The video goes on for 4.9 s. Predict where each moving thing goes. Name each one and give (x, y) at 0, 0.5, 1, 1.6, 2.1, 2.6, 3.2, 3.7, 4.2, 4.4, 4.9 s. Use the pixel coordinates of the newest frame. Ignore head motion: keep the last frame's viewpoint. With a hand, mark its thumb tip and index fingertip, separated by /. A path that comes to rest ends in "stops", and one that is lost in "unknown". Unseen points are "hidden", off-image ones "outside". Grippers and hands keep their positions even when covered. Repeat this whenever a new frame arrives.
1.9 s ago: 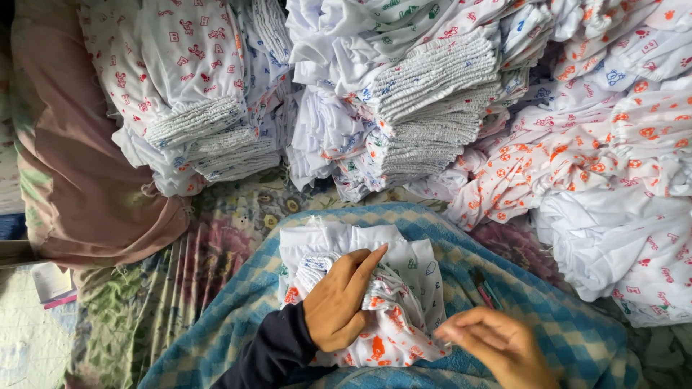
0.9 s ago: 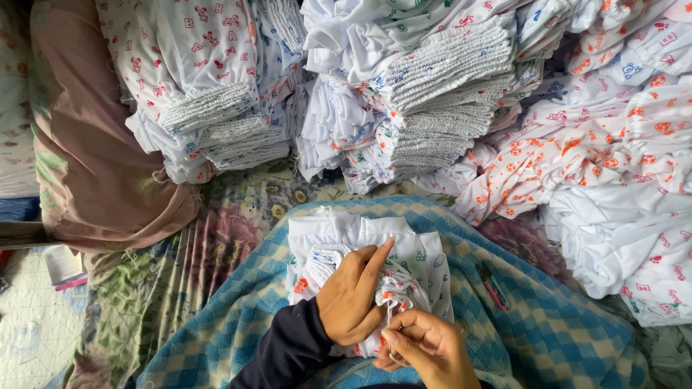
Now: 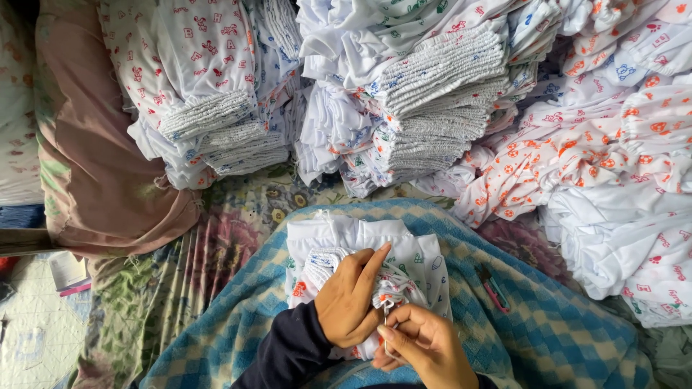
bundle of printed white baby pants: (369, 292) (370, 291) (370, 292) (370, 292) (367, 292) (365, 293) (365, 295) (366, 296) (366, 300) (363, 302) (358, 302)
needle with white thread: (386, 321) (384, 313) (388, 333) (387, 328) (382, 321) (378, 314) (385, 291) (391, 271) (376, 275) (377, 274) (370, 285)
left hand: (376, 301)/(382, 248) (381, 306)/(387, 256) (375, 308)/(385, 256) (385, 320)/(394, 270) (364, 332)/(379, 288) (368, 316)/(386, 275) (387, 292)/(399, 273) (385, 306)/(391, 272) (363, 318)/(373, 279) (355, 323)/(371, 285) (352, 319)/(368, 284)
right hand: (381, 331)/(382, 336) (386, 315)/(384, 322) (385, 346)/(393, 359) (388, 331)/(392, 344) (379, 350)/(376, 341) (386, 317)/(389, 304) (395, 297)/(393, 286) (398, 294)/(399, 280) (399, 282)/(397, 274) (381, 280)/(395, 279) (372, 290)/(376, 293)

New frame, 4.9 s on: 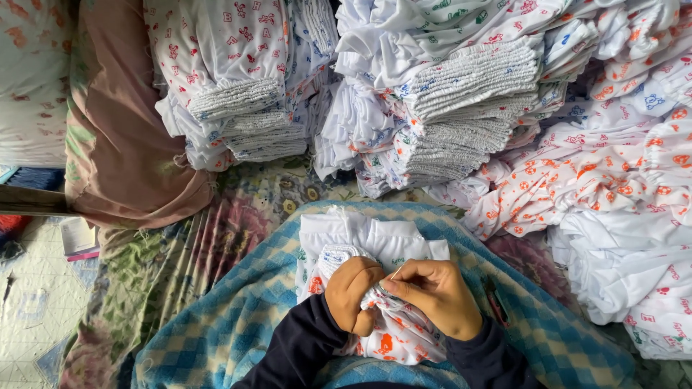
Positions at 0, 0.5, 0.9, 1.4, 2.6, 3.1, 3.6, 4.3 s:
bundle of printed white baby pants: (373, 294) (378, 293) (386, 296) (391, 295) (394, 299) (385, 301) stops
needle with white thread: (384, 280) (524, 251) hidden hidden (401, 307) hidden hidden hidden
left hand: (368, 309)/(383, 278) (374, 306)/(388, 277) (384, 299)/(397, 271) (387, 303)/(398, 276) (389, 337)/(403, 312) (394, 305)/(401, 287) (397, 292)/(392, 278) (389, 310)/(400, 290)
right hand: (386, 285)/(389, 289) (543, 255)/(554, 255) (405, 273)/(405, 280) (422, 290)/(413, 283) (409, 305)/(456, 315) (407, 298)/(413, 309) (411, 287)/(412, 292) (401, 282)/(396, 276)

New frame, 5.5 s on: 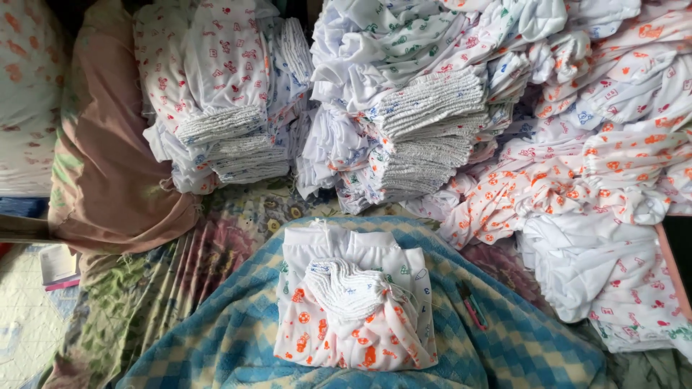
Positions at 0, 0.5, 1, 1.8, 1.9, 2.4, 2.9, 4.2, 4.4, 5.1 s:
needle with white thread: hidden hidden hidden hidden hidden hidden (392, 293) (411, 257) (413, 266) (429, 301)
pink and teal thread snips: (471, 307) (471, 307) (471, 307) (472, 303) (473, 303) (476, 313) (393, 315) (433, 285) (447, 287) (456, 329)
right hand: (622, 355)/(622, 356) (677, 332)/(647, 311) unknown

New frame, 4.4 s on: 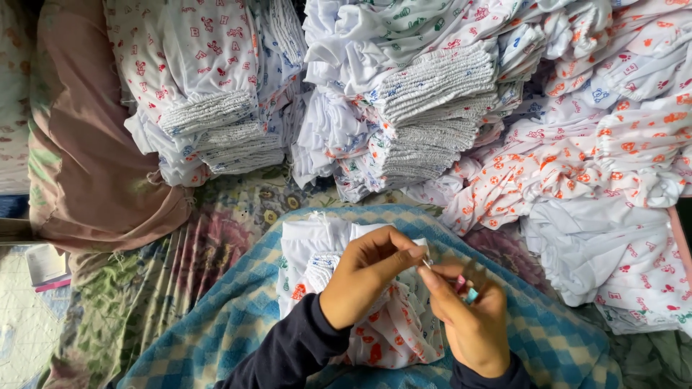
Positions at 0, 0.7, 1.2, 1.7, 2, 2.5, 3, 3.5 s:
needle with white thread: (426, 261) (445, 300) (472, 297) (514, 291) hidden hidden hidden hidden
pink and teal thread snips: (464, 285) (477, 330) (531, 323) (603, 331) (577, 345) (513, 357) (494, 363) (493, 273)
left hand: (420, 251)/(419, 257) (450, 277)/(446, 290) (464, 280)/(452, 290) (501, 280)/(492, 284) (508, 321)/(509, 315) (460, 342)/(472, 330) (441, 319)/(450, 311) (310, 247)/(282, 270)
right hand: (429, 278)/(422, 274) (433, 316)/(443, 330) (465, 308)/(492, 330) (545, 312)/(554, 314) (552, 320)/(534, 317) (478, 336)/(478, 370) (459, 343)/(450, 318) (474, 271)/(485, 259)

